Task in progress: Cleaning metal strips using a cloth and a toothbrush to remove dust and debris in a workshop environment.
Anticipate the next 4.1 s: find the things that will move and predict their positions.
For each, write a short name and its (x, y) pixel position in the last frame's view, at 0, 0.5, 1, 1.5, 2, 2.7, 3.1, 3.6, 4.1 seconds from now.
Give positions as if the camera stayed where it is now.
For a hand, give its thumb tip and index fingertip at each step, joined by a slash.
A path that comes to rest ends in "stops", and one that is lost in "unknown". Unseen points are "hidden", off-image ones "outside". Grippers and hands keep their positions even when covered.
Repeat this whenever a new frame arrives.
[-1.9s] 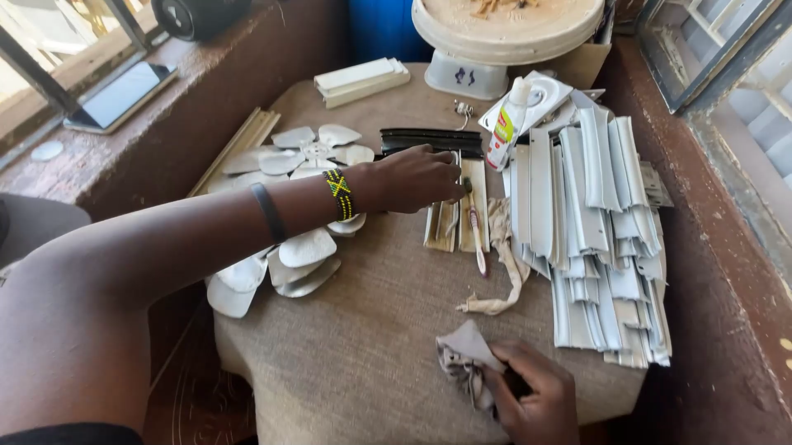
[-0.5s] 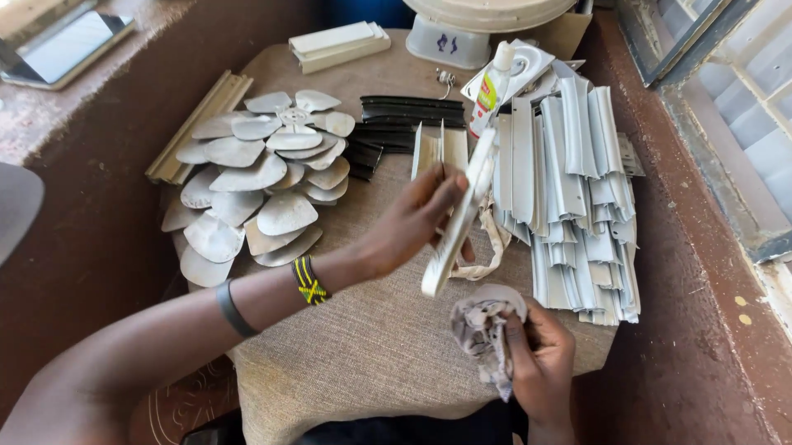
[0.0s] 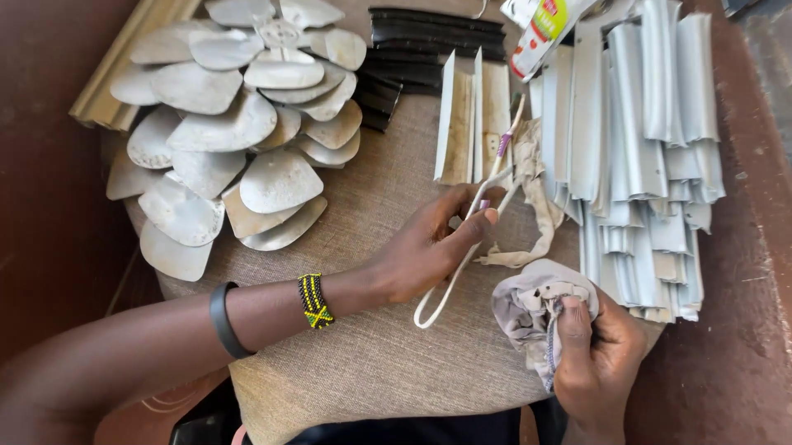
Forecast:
U-shaped white metal strip with handwriting: (468, 250) (470, 240) (470, 250) (461, 253) (458, 254) (464, 238) (459, 235) (458, 230) (456, 246)
grey cleaning cloth: (541, 311) (539, 256) (536, 225) (508, 223) (524, 211) (508, 236) (488, 247) (474, 261) (517, 209)
left hand: (492, 213)/(504, 195) (481, 204)/(512, 225) (485, 212)/(486, 243) (478, 214)/(497, 236) (481, 210)/(484, 248) (482, 195)/(479, 237) (471, 189)/(501, 205) (467, 184)/(499, 198) (475, 194)/(474, 232)
right hand: (568, 299)/(562, 344) (543, 249)/(542, 244) (565, 202)/(524, 193) (494, 230)/(510, 216) (514, 203)/(528, 199) (497, 224)/(512, 221) (480, 256)/(485, 236) (458, 252)/(472, 247) (503, 186)/(522, 202)

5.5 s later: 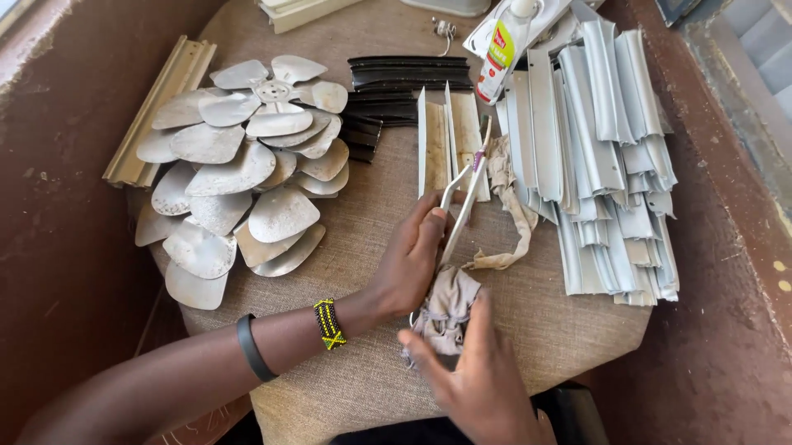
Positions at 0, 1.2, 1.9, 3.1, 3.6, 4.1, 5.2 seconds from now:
U-shaped white metal strip with handwriting: (453, 235) (487, 242) (498, 262) (488, 256) (493, 256) (501, 259) (504, 257)
grey cleaning cloth: (445, 311) (477, 305) (487, 315) (500, 275) (510, 311) (508, 310) (516, 321)
left hand: (439, 208)/(467, 211) (499, 199)/(506, 237) (502, 222)/(522, 251) (493, 226)/(511, 214) (513, 223)/(529, 249) (513, 222)/(544, 237) (514, 220)/(547, 241)
right hand: (406, 340)/(457, 297) (466, 295)/(479, 302) (489, 313)/(490, 306) (494, 261)/(498, 266) (479, 329)/(507, 306) (526, 325)/(505, 299) (509, 338)/(508, 312)

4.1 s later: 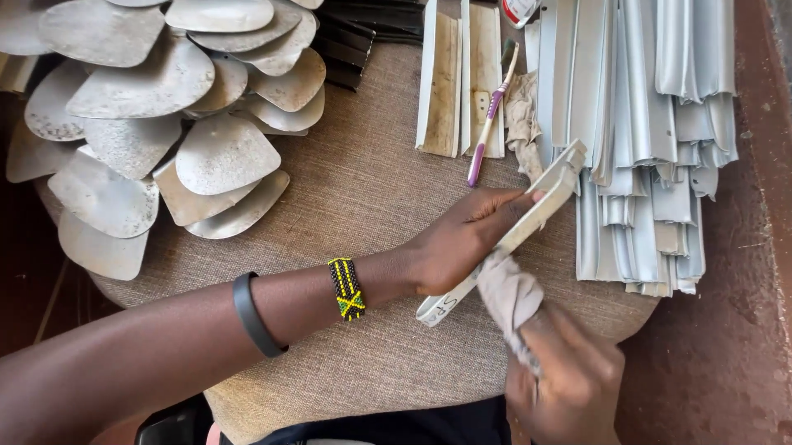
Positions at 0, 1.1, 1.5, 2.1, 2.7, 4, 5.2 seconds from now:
U-shaped white metal strip with handwriting: (510, 240) (517, 240) (523, 246) (522, 251) (503, 241) (496, 236) (492, 218)
grey cleaning cloth: (511, 303) (521, 321) (558, 298) (555, 304) (521, 265) (526, 224) (628, 227)
left hand: (537, 198)/(564, 215) (540, 196)/(571, 223) (549, 206)/(538, 248) (551, 209)/(533, 255) (521, 185)/(547, 192) (517, 200)/(541, 205) (523, 176)/(543, 208)
right hand: (529, 321)/(510, 291) (511, 340)/(513, 308) (514, 262)/(562, 327) (515, 265)/(556, 325) (493, 282)/(505, 276) (518, 225)/(514, 232) (620, 238)/(623, 222)

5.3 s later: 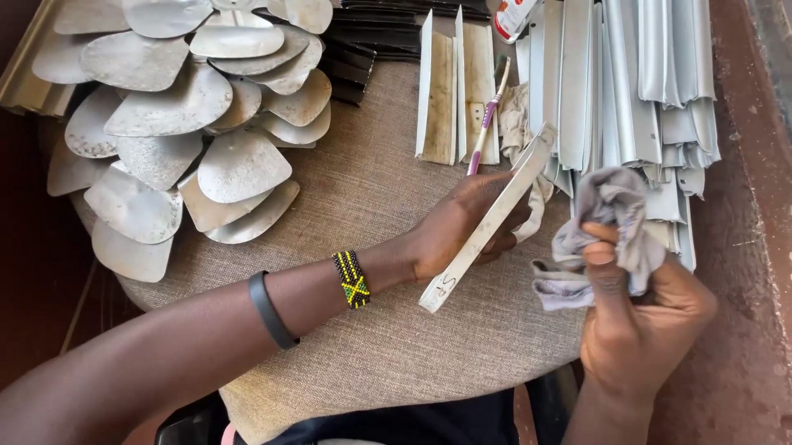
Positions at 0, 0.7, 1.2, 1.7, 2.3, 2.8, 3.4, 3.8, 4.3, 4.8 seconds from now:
U-shaped white metal strip with handwriting: (490, 222) (501, 240) (489, 245) (502, 246) (503, 248) (488, 256) (489, 206) (488, 214) (480, 195) (494, 204)
grey cleaning cloth: (601, 232) (583, 199) (528, 221) (562, 206) (567, 199) (529, 236) (614, 212) (656, 201) (489, 237) (486, 283)
left hand: (517, 184)/(532, 208) (533, 182)/(510, 244) (521, 189)/(545, 215) (528, 194)/(531, 249) (531, 199)/(525, 244) (517, 190)/(518, 227) (504, 162)/(502, 215) (512, 157)/(500, 210) (485, 151)/(488, 202) (488, 150)/(500, 217)
right hand: (588, 244)/(597, 230) (565, 189)/(586, 179) (507, 236)/(528, 206) (540, 198)/(563, 182) (537, 194)/(561, 190) (517, 240)/(520, 216) (708, 213)/(662, 142) (732, 220)/(691, 156) (476, 296)/(488, 234) (472, 339)/(476, 291)

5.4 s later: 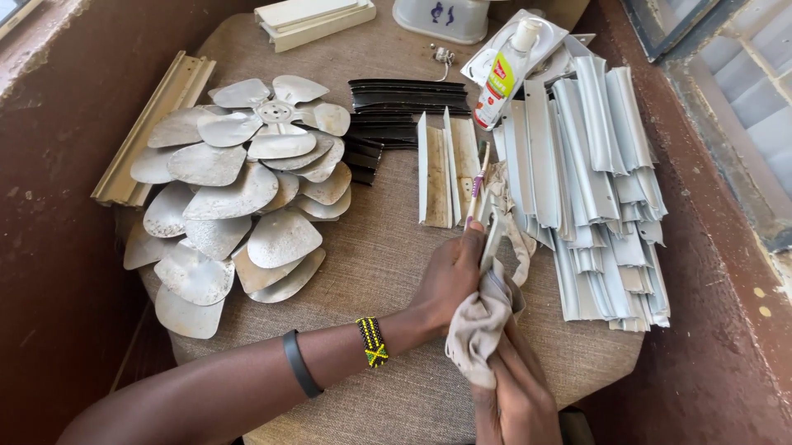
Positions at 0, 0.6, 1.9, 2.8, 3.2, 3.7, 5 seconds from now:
U-shaped white metal strip with handwriting: (488, 260) (487, 267) (478, 335) (465, 249) (467, 249) (486, 256) (614, 249)
grey cleaning cloth: (483, 321) (490, 304) (525, 240) (459, 312) (520, 353) (485, 325) (569, 317)
left hand: (477, 222)/(500, 281) (485, 226)/(508, 286) (498, 249)/(501, 296) (458, 205)/(477, 246) (452, 197)/(468, 224) (471, 207)/(482, 243) (547, 306)/(549, 280)
right hand: (478, 375)/(475, 325) (481, 354)/(484, 304) (509, 275)/(504, 238) (454, 366)/(458, 315) (545, 376)/(505, 306) (468, 337)/(462, 329) (558, 309)/(581, 264)

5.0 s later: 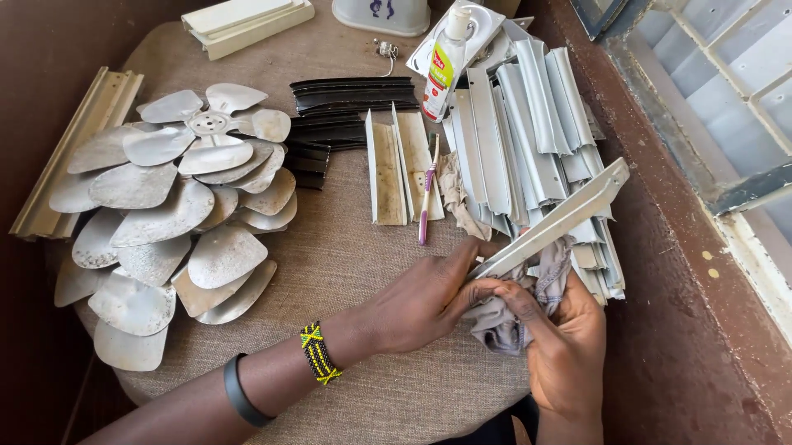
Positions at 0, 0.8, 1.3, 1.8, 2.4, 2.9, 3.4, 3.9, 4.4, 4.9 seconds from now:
U-shaped white metal strip with handwriting: (552, 225) (568, 235) (577, 261) (506, 156) (524, 211) (544, 222) (546, 225) (560, 244) (564, 273) (570, 257)
grey cleaning cloth: (520, 297) (554, 280) (593, 265) (657, 272) (533, 260) (562, 235) (568, 244) (568, 255) (586, 269) (568, 264)
left hand: (493, 288)/(496, 262) (502, 300)/(487, 295) (499, 307)/(492, 297) (448, 225)/(476, 263) (459, 226)/(447, 281) (474, 239)/(455, 293) (474, 241)/(456, 293) (475, 250)/(459, 304) (492, 297)/(480, 350) (493, 274)/(483, 321)
right hand: (507, 290)/(528, 242) (576, 281)/(575, 219) (665, 279)/(622, 203) (686, 273)/(722, 202) (561, 241)/(558, 207) (613, 218)/(590, 160) (635, 274)/(591, 181) (591, 263)/(586, 223) (608, 247)/(603, 242) (568, 280)/(605, 208)

